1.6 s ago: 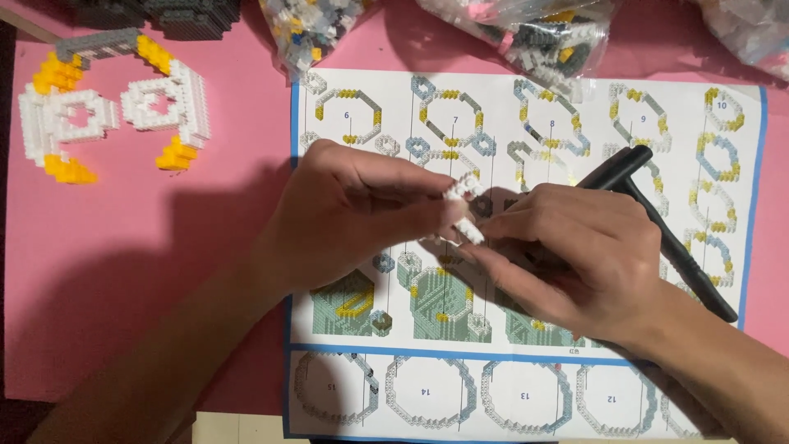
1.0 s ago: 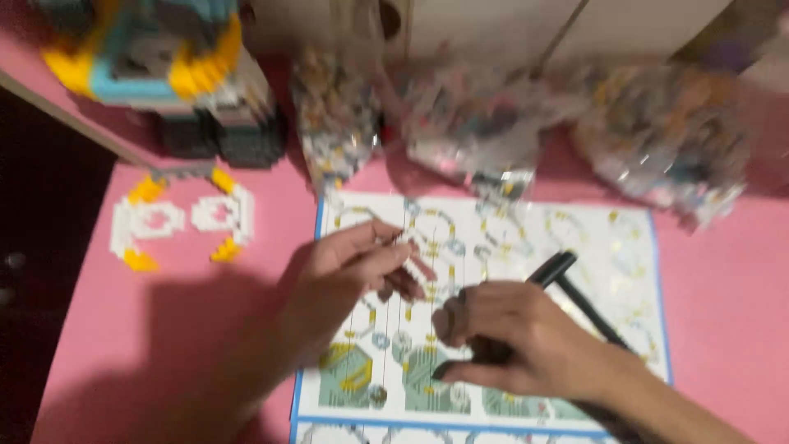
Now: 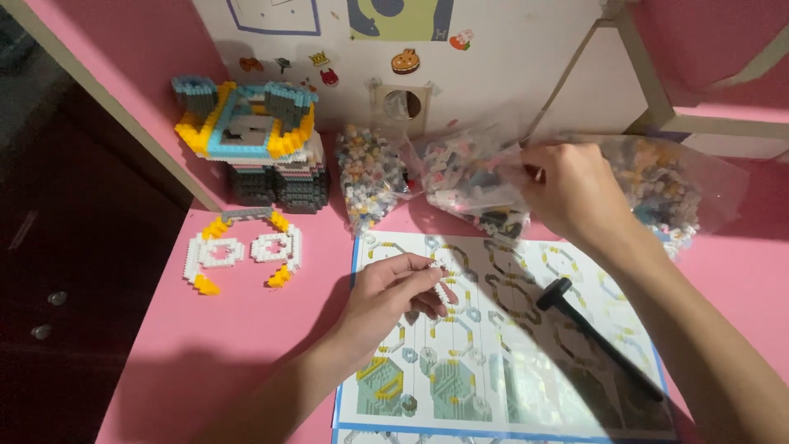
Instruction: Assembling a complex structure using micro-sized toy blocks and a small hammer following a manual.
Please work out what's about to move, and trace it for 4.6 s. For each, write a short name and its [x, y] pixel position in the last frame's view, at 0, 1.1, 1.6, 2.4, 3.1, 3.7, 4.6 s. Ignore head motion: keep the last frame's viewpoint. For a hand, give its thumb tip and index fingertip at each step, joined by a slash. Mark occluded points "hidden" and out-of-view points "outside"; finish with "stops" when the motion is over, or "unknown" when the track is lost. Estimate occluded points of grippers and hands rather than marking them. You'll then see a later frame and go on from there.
white micro-block assembly: [440, 281] [416, 257] [427, 258] [453, 270] [459, 299] [460, 318] [466, 339]
small white micro brick: hidden hidden hidden [462, 260] [475, 300] [474, 318] [488, 351]
left hand: [441, 273]/[446, 280] [414, 251]/[425, 255] [431, 261]/[430, 257] [452, 278]/[458, 277] [462, 309]/[471, 299] [469, 325]/[471, 320] [480, 361]/[476, 348]
right hand: [513, 165]/[515, 183] [416, 174]/[429, 183] [407, 173]/[426, 176] [486, 269]/[486, 283] [482, 305]/[479, 300] [481, 326]/[474, 318] [497, 360]/[489, 350]

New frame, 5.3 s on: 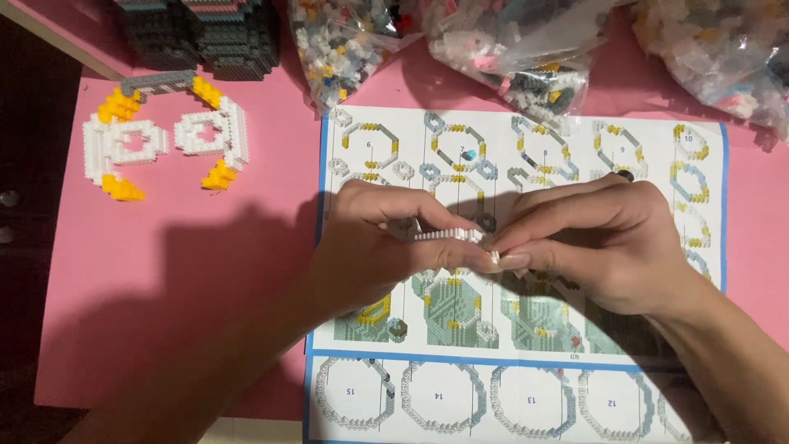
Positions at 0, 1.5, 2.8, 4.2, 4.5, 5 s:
white micro-block assembly: [461, 238] [465, 208] [462, 219] stops
small white micro brick: [494, 258] [491, 211] [477, 214] [468, 216] stops
left hand: [483, 267]/[468, 244] [468, 207]/[472, 213] [460, 217]/[465, 216] [454, 222]/[460, 212] stops
right hand: [506, 266]/[495, 250] [504, 214]/[491, 204] [490, 213]/[479, 210] [476, 216]/[468, 216] [475, 216]/[469, 216] [475, 218]/[465, 225]

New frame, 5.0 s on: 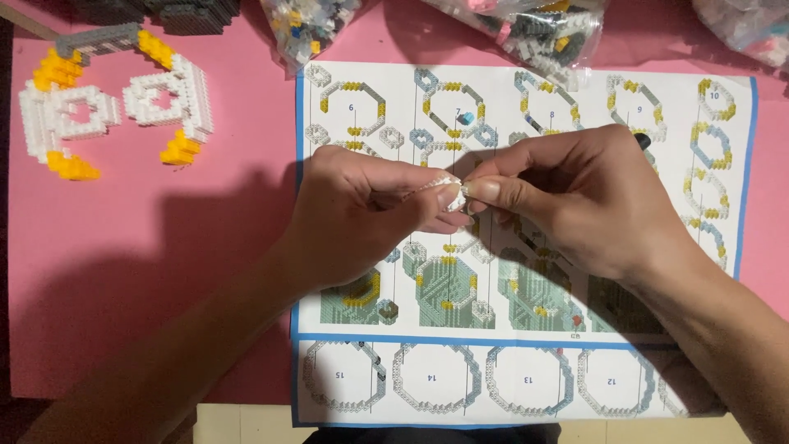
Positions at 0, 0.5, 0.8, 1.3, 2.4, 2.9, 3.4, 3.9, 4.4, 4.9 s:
small white micro brick: [465, 189] [465, 189] [472, 195] [474, 190] [475, 193] [474, 191] [473, 192] [471, 193] [469, 195] [485, 186]
right hand: [471, 187]/[460, 195] [470, 188]/[462, 189] [477, 193]/[460, 201] [477, 186]/[460, 201] [482, 190]/[473, 207] [481, 190]/[473, 206] [484, 191]/[473, 201] [478, 189]/[465, 209] [478, 194]/[469, 212] [496, 183]/[490, 192]

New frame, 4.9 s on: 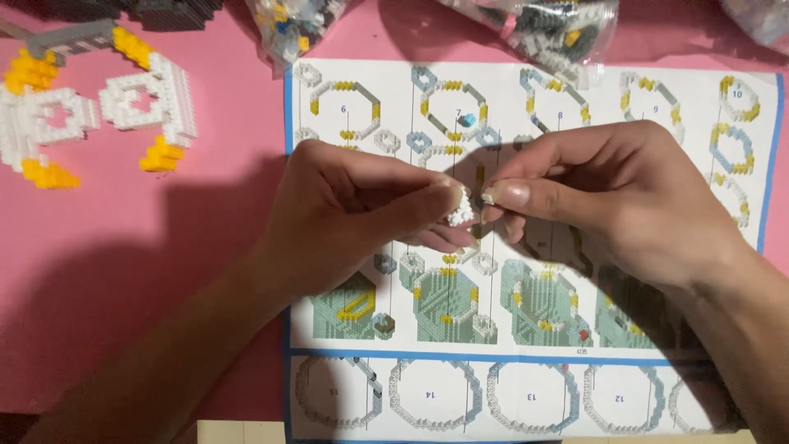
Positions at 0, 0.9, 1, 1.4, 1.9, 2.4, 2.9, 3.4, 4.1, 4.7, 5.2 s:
white micro-block assembly: [459, 206] [457, 204] [457, 204] [461, 202] [459, 200] [456, 200] [455, 201] [466, 198] [487, 253] [485, 247] [482, 244]
small black hammer: [655, 142] [655, 142] [655, 142] [655, 142] [655, 142] [655, 142] [655, 142] [656, 185] [657, 229] [602, 269] [598, 274]
small white micro brick: [487, 197] [479, 202] [478, 201] [477, 197] [475, 194] [470, 192] [467, 193] hidden hidden hidden hidden
left hand: [448, 205]/[465, 193] [449, 201]/[463, 194] [450, 202]/[464, 195] [450, 198]/[465, 191] [453, 195]/[465, 191] [449, 194]/[461, 187] [447, 196]/[459, 186] [464, 201]/[468, 219] [499, 284]/[480, 240] [508, 300]/[463, 256] [499, 294]/[464, 257]
right hand: [499, 195]/[492, 204] [493, 201]/[483, 203] [493, 199]/[483, 201] [492, 193]/[480, 205] [490, 191]/[478, 197] [482, 188]/[476, 198] [473, 188]/[469, 207] [549, 182]/[528, 175] [717, 299]/[724, 272] [653, 362]/[664, 334] [632, 363]/[642, 333]

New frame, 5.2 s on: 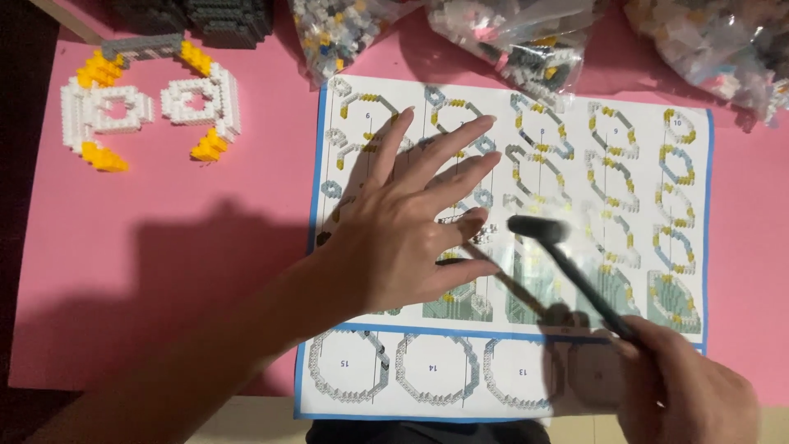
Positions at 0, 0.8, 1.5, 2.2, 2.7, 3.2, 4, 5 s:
white micro-block assembly: [482, 229] [479, 232] [480, 231] [480, 234] [478, 225] [476, 222] [457, 124] [499, 195]
small black hammer: [576, 275] [568, 281] [566, 277] [591, 269] [717, 258] [574, 266] [652, 199] [658, 190]
left hand: [496, 272]/[467, 241] [493, 257]/[474, 227] [494, 260]/[466, 237] [490, 258]/[482, 224] [485, 265]/[480, 193] [487, 254]/[471, 211] [441, 147]/[436, 118] [480, 197]/[490, 176]
right hand: [608, 348]/[615, 323] [616, 349]/[616, 332] [618, 349]/[617, 328] [644, 341]/[635, 324] [731, 332]/[710, 314] [636, 341]/[624, 322] [701, 259]/[698, 245] [502, 204]/[508, 199]

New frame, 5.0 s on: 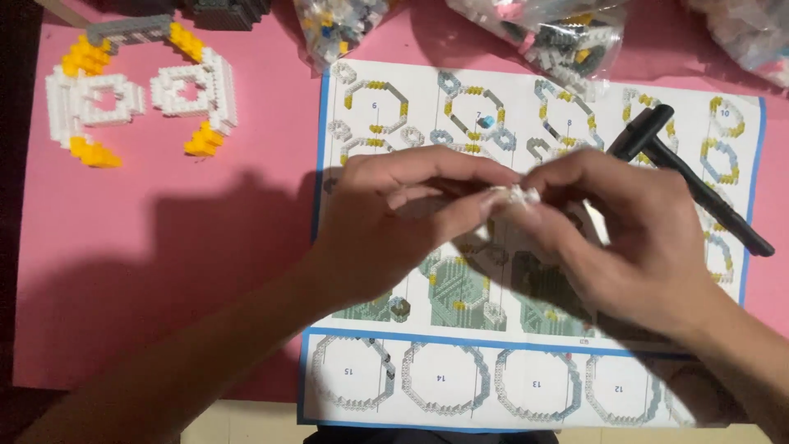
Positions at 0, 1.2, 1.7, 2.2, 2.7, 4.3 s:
white micro-block assembly: [514, 197] [500, 215] [501, 214] [491, 213] [478, 198] [482, 239]
left hand: [492, 201]/[505, 177] [502, 231]/[512, 210] [494, 229]/[510, 210] [502, 190]/[500, 219] [481, 171]/[505, 179] [484, 242]/[486, 232]
right hand: [517, 206]/[524, 199] [509, 205]/[524, 207] [593, 119]/[535, 207] [586, 143]/[563, 204] outside [591, 219]/[579, 206]

